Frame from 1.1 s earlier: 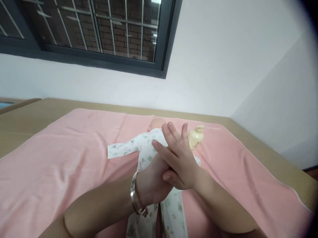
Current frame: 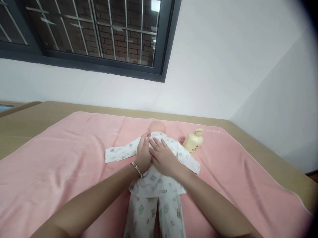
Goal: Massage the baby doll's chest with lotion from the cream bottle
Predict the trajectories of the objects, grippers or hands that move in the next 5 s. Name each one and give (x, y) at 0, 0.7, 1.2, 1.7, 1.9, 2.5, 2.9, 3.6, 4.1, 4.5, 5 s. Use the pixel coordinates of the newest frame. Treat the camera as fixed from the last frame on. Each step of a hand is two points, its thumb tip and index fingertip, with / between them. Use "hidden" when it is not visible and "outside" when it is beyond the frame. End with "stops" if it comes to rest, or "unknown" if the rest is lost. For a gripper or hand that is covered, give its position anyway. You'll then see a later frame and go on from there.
left hand: (146, 137)/(151, 133) (148, 138)/(152, 133) (157, 146)/(162, 144) (160, 147)/(154, 137) (160, 148)/(159, 143) (157, 144)/(151, 135) (159, 147)/(159, 144) (160, 147)/(152, 136) (159, 147)/(156, 137) (158, 148)/(159, 145) (159, 146)/(158, 138)
right hand: (152, 154)/(147, 144) (158, 144)/(157, 135) (162, 150)/(159, 146) (165, 139)/(166, 137) (164, 146)/(160, 141) (165, 140)/(167, 135) (163, 146)/(160, 141) (164, 142)/(166, 134) (162, 144)/(160, 136) (164, 149)/(159, 143) (163, 145)/(161, 138)

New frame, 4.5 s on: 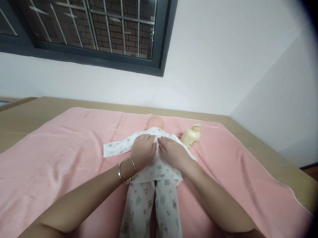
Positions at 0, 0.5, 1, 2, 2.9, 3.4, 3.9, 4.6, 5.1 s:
left hand: (155, 143)/(156, 141) (155, 142)/(155, 134) (154, 141)/(148, 131) (155, 143)/(149, 132) (155, 143)/(151, 132) (154, 144)/(155, 134) (153, 146)/(156, 139) (156, 145)/(158, 137) (155, 142)/(148, 131)
right hand: (160, 145)/(156, 139) (159, 141)/(158, 134) (162, 135)/(161, 131) (158, 138)/(161, 131) (159, 138)/(161, 130) (158, 139)/(160, 130) (155, 150)/(151, 138) (158, 145)/(155, 136) (159, 138)/(161, 130)

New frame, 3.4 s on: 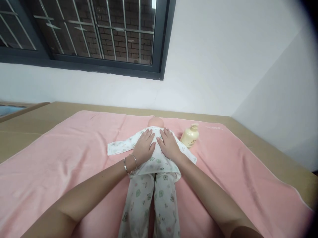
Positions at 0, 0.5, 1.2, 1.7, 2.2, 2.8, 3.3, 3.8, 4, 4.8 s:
left hand: (154, 143)/(155, 134) (153, 144)/(156, 139) (155, 143)/(158, 136) (155, 141)/(149, 131) (154, 139)/(155, 132) (155, 140)/(150, 130) (150, 139)/(151, 130) (150, 139)/(150, 130) (150, 139)/(150, 130) (145, 137)/(146, 127)
right hand: (157, 138)/(159, 130) (155, 148)/(151, 138) (157, 144)/(155, 135) (159, 137)/(161, 130) (156, 138)/(157, 131) (157, 138)/(160, 130) (154, 141)/(154, 131) (154, 142)/(153, 133) (153, 144)/(152, 134) (157, 174)/(153, 173)

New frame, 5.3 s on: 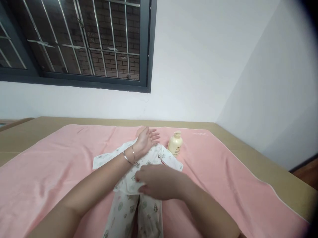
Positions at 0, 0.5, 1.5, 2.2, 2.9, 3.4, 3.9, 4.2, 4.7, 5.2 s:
left hand: (148, 126)/(157, 130) (160, 126)/(170, 131) (158, 137)/(168, 145) unknown
right hand: (143, 184)/(142, 182) (178, 141)/(173, 138) (179, 135)/(175, 136) (115, 209)/(113, 166) outside/(104, 188) (147, 145)/(149, 131) (146, 147)/(149, 140) (138, 155)/(134, 149) (138, 157)/(132, 149) (146, 147)/(151, 141)

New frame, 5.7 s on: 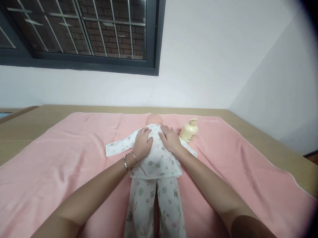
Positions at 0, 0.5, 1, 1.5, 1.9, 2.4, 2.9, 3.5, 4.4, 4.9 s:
left hand: (151, 136)/(152, 130) (153, 140)/(158, 138) (154, 138)/(150, 128) (151, 136)/(154, 131) (152, 137)/(152, 128) (153, 137)/(152, 129) (153, 137)/(151, 129) (151, 135)/(150, 130) (154, 138)/(152, 132) (152, 135)/(153, 130)
right hand: (160, 132)/(160, 127) (158, 141)/(157, 133) (161, 132)/(163, 127) (158, 135)/(157, 129) (158, 136)/(160, 127) (158, 135)/(160, 127) (159, 132)/(162, 127) (159, 133)/(159, 128) (159, 136)/(160, 129) (157, 135)/(157, 127)

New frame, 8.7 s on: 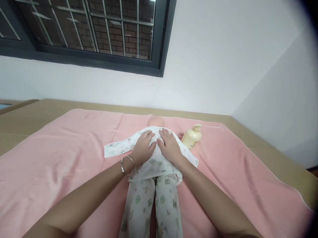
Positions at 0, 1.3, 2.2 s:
left hand: (155, 141)/(156, 134) (151, 141)/(149, 129) (149, 140)/(150, 130)
right hand: (159, 139)/(159, 131) (155, 144)/(153, 134) (150, 175)/(153, 166)

